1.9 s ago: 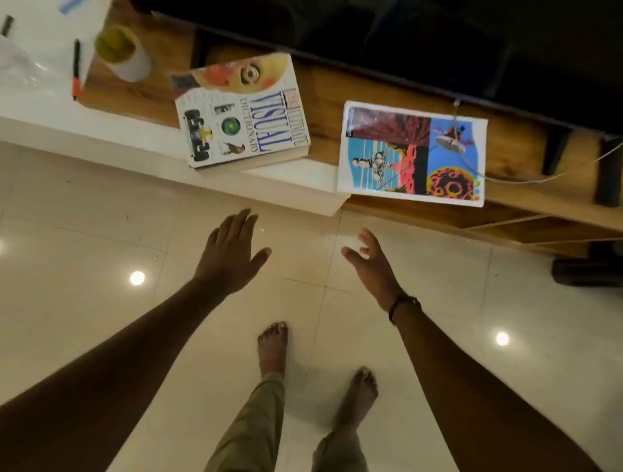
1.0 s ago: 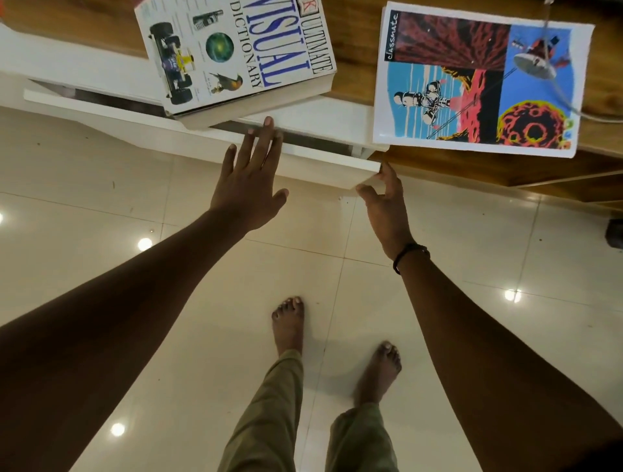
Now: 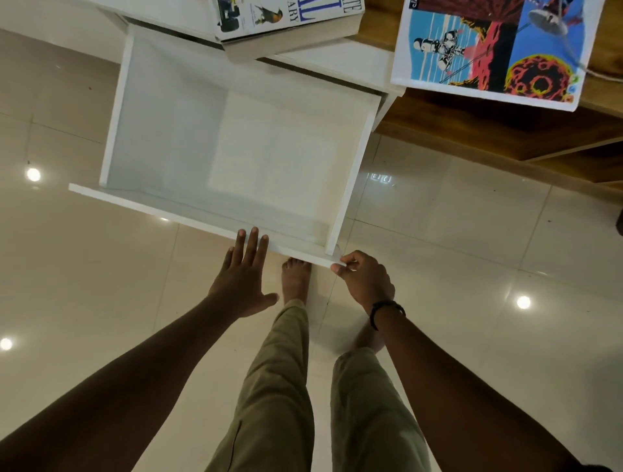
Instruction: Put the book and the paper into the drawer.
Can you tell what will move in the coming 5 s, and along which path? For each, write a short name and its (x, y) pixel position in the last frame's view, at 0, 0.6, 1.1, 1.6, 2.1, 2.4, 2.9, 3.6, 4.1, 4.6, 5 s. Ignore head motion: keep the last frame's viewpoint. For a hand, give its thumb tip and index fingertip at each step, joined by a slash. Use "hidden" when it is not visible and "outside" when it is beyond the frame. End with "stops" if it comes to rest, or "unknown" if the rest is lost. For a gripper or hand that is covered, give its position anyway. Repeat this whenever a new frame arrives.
white drawer: (234, 151) (218, 153) stops
thick visual dictionary: (289, 19) (289, 19) (289, 19) outside (307, 51) (287, 145) (274, 174) (289, 173) (281, 157) (295, 164) (299, 164)
left hand: (279, 295)/(262, 233) (281, 282)/(261, 229) (271, 122)/(228, 96) outside/(221, 34) (289, 63)/(297, 78) (281, 160)/(284, 168) (256, 203)/(257, 218) (263, 172)/(264, 194) (267, 162)/(254, 168) (295, 192)/(286, 188) (290, 185)/(264, 174)
right hand: (334, 263)/(342, 261) (329, 255)/(341, 249) (316, 101)/(336, 92) outside (340, 29)/(325, 48) (306, 120)/(307, 126) (286, 139)/(313, 127) (306, 188)/(279, 163) (294, 124)/(310, 116) (316, 136)/(313, 127) (320, 152)/(317, 125)

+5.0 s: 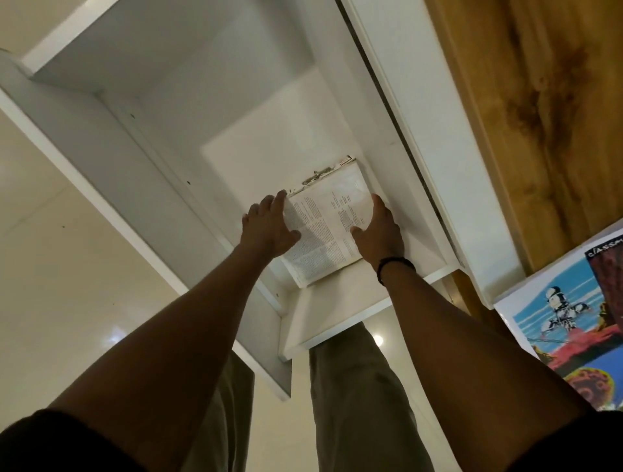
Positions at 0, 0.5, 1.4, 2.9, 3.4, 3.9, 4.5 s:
thick visual dictionary: (324, 222) (351, 233) hidden hidden hidden hidden hidden
colorful space-themed notebook: (582, 316) (582, 316) (567, 323) (330, 228) (334, 238) stops
left hand: (297, 236)/(280, 193) (339, 256)/(338, 219) outside (297, 233)/(296, 201) (347, 246)/(327, 180) outside unknown
right hand: (355, 230)/(375, 197) (383, 257)/(416, 233) (550, 373)/(548, 360) (312, 272)/(345, 245) (382, 294)/(418, 242) outside outside

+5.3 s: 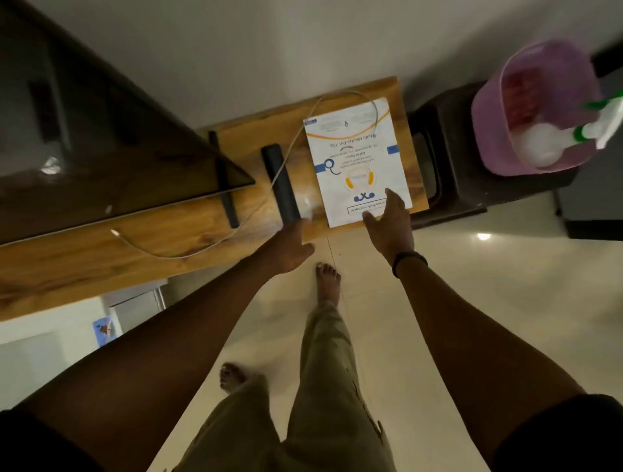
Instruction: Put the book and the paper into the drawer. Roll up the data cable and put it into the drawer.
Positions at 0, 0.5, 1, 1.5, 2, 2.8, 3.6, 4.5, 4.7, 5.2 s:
white printed paper booklet: (357, 162) (356, 157) (330, 220) (243, 305) (68, 441) (92, 364) (113, 349) stops
white data cable: (268, 193) (268, 193) (268, 193) (268, 193) (268, 193) (268, 193) (268, 193) (249, 212) (211, 231) (75, 318)
left hand: (313, 245)/(307, 220) (337, 184)/(324, 183) (303, 230)/(304, 219) (204, 332)/(204, 315) outside/(22, 457) (71, 387)/(72, 376) (72, 371)/(69, 355) (70, 352)/(64, 327) (42, 394)/(43, 365) outside
right hand: (366, 216)/(388, 192) (374, 185)/(403, 172) (367, 210)/(362, 218) (281, 298)/(276, 295) (109, 410)/(109, 404) (94, 374)/(113, 359) (76, 359)/(83, 346) (118, 318)/(118, 319) (58, 385)/(55, 389) outside

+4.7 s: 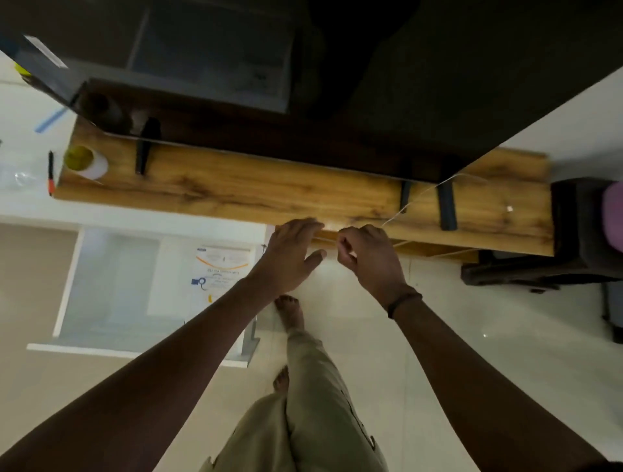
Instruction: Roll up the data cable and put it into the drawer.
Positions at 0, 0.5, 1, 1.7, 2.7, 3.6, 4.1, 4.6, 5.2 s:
white data cable: (414, 201) (431, 196) (600, 164) outside outside outside outside outside outside
left hand: (323, 253)/(322, 234) (498, 319)/(491, 365) unknown
right hand: (347, 250)/(347, 251) (547, 307)/(519, 276) unknown

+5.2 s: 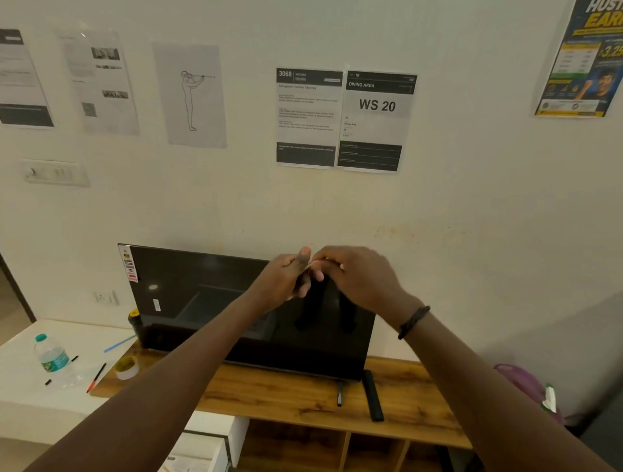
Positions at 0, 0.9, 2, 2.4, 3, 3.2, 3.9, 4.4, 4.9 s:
white data cable: (308, 269) (329, 273) (316, 301) (271, 318) (149, 321) (131, 328) (121, 370) (115, 381) (98, 430)
left hand: (309, 247)/(318, 282) (327, 251)/(336, 246) (313, 286)/(313, 266) (262, 296)/(273, 291) (127, 301)/(133, 295) (105, 310)/(107, 302) (123, 350)/(128, 350) (100, 374)/(114, 365) (86, 422)/(93, 419)
right hand: (320, 257)/(315, 260) (340, 259)/(331, 270) (336, 318)/(328, 306) (301, 324)/(295, 324) (126, 335)/(129, 342) (116, 342)/(115, 343) (126, 353)/(128, 355) (122, 371)/(124, 367) (105, 419)/(108, 416)

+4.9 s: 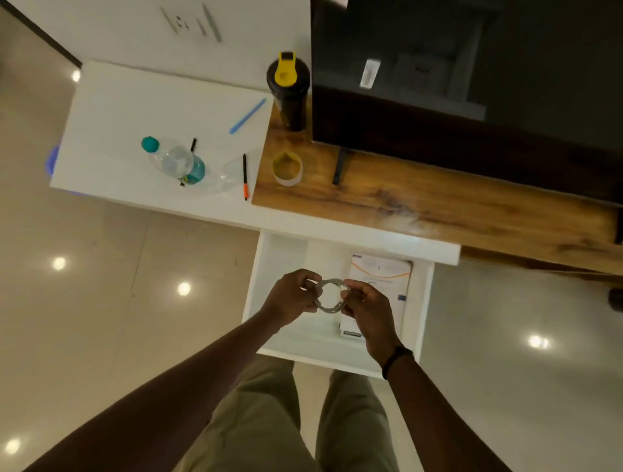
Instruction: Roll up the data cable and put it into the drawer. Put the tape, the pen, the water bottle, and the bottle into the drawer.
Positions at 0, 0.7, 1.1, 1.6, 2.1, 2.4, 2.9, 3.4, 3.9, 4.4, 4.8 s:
white data cable: (331, 296) (329, 260) stops
roll of tape: (287, 167) (287, 167) (287, 167) (286, 166) (316, 261) (325, 282) (325, 282) (320, 279) stops
black and orange pen: (245, 177) (245, 177) (245, 177) (246, 173) (266, 234) (297, 282) stops
black pen: (189, 161) (189, 161) (189, 161) (189, 161) (189, 161) (189, 161) (189, 161) (189, 161) (186, 176) (179, 187) (271, 270)
light blue pen: (247, 116) (247, 116) (247, 116) (247, 116) (247, 116) (247, 116) (247, 116) (247, 116) (247, 116) (235, 148) (287, 266)
left hand: (317, 296)/(318, 284) (320, 264)/(323, 255) (294, 246)/(302, 240) (244, 180)/(234, 177) (272, 251)/(266, 251) (296, 289)/(293, 290) (297, 288)/(293, 290) (238, 221)/(238, 221) (177, 175)/(172, 175) (181, 199)/(179, 200) (269, 283)/(266, 281)
right hand: (344, 295)/(344, 287) (337, 262)/(338, 260) (317, 242)/(319, 235) (266, 183)/(290, 149) (306, 274)/(323, 249) (314, 294)/(327, 273) (316, 291)/(332, 269) (268, 217)/(285, 196) (236, 144)/(231, 122) (241, 164)/(239, 147) (281, 276)/(283, 264)

